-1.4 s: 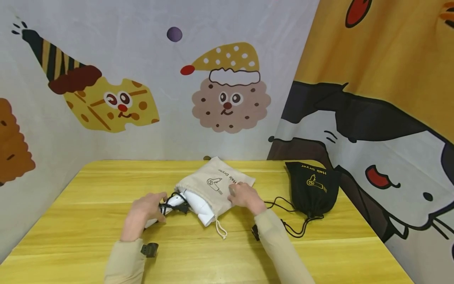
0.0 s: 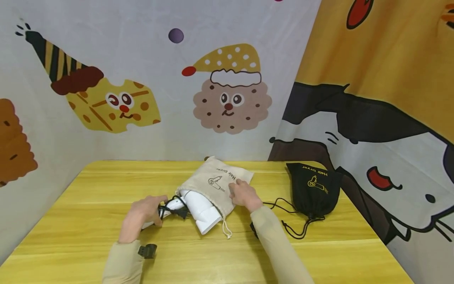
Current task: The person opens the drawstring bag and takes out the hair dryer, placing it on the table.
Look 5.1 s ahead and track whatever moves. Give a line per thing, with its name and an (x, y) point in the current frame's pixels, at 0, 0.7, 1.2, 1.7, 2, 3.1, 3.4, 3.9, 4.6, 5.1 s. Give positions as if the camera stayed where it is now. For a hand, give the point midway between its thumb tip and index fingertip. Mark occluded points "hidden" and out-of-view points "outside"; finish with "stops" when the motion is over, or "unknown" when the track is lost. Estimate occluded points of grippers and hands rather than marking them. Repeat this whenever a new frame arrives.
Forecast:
white hair dryer: (184, 201) (180, 206) (161, 194) (129, 183) (122, 183) stops
beige drawstring bag: (216, 183) (222, 182) (224, 184) (213, 195) (210, 197) (211, 197) (211, 198) (209, 198) (191, 194) (183, 194)
black drawstring bag: (314, 189) (314, 189) (314, 189) (314, 189) (314, 189) (314, 189) (314, 189) (313, 187) (302, 187) (278, 184)
left hand: (164, 214) (160, 218) (145, 208) (119, 202) (114, 202) (189, 188) (206, 209) (204, 213) (188, 208) (181, 207)
right hand: (231, 195) (237, 191) (239, 190) (231, 197) (228, 199) (265, 177) (307, 180) (309, 193) (298, 191) (275, 190)

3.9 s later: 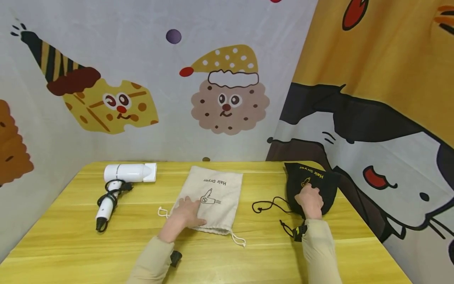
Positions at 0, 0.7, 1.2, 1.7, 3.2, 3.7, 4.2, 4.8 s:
beige drawstring bag: (208, 199) (189, 195) (182, 194) (178, 194) stops
black drawstring bag: (311, 187) (300, 186) (276, 184) (257, 182) (232, 182) stops
left hand: (203, 214) (187, 209) (179, 208) (176, 208) (198, 203) (227, 207) (231, 207) (233, 201)
right hand: (306, 192) (295, 191) (273, 189) (254, 190) (231, 194) (236, 204) (238, 208) (241, 202)

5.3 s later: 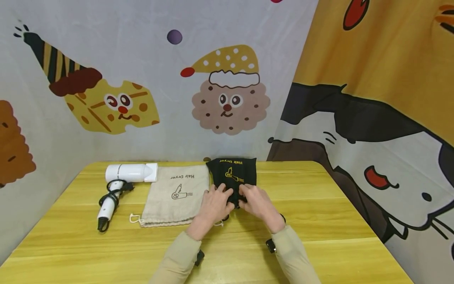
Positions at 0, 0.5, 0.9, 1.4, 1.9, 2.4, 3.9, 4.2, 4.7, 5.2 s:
left hand: (233, 197) (231, 196) (229, 194) (230, 194) (228, 194) (225, 196) (219, 198) (217, 198) stops
right hand: (242, 200) (245, 200) (248, 199) (247, 198) (249, 198) (252, 197) (258, 198) (260, 198) (264, 199) (257, 204)

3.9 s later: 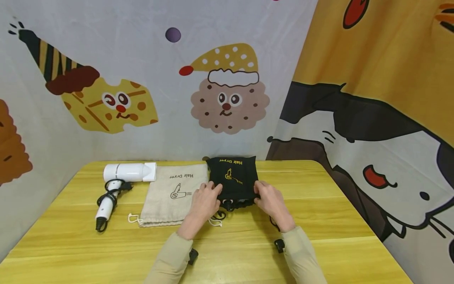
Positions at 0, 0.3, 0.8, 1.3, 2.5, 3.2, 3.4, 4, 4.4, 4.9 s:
black drawstring bag: (232, 181) (232, 181) (232, 181) (233, 181) (234, 182) (235, 182) (235, 182) (237, 188) (240, 192) (240, 192)
pink hair dryer: hidden (226, 203) (226, 203) (226, 203) (226, 200) (231, 201) (234, 202) (252, 208) (261, 209) (260, 207)
left hand: (218, 197) (216, 197) (215, 199) (214, 199) (218, 200) (220, 202) (222, 203) (229, 207) (210, 192) (201, 188)
right hand: (258, 197) (260, 198) (263, 198) (257, 204) (227, 206) (234, 206) (237, 208) (254, 211) (264, 211) (263, 210)

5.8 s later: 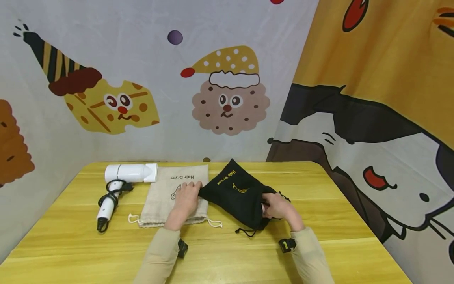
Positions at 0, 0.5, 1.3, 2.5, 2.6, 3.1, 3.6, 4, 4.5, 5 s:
pink hair dryer: (264, 208) (267, 209) (267, 209) (267, 210) (268, 210) (271, 211) stops
left hand: (200, 192) (197, 192) (213, 191) (218, 198) (218, 198) (219, 199) (219, 199) (220, 198) (223, 199) (223, 200)
right hand: (264, 208) (269, 210) (265, 211) (267, 213) (269, 213) (274, 215) (274, 215) (276, 211) (275, 210) (277, 214)

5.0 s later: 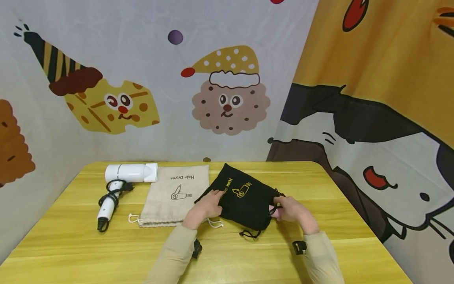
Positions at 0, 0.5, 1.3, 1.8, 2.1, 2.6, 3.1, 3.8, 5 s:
black drawstring bag: (241, 196) (242, 195) (240, 188) stops
pink hair dryer: (274, 211) (274, 212) (268, 208) (264, 206) (264, 206) (265, 207) stops
right hand: (277, 214) (279, 215) (271, 213) (268, 213) (269, 213) (275, 214) (279, 214) (280, 215) (277, 216)

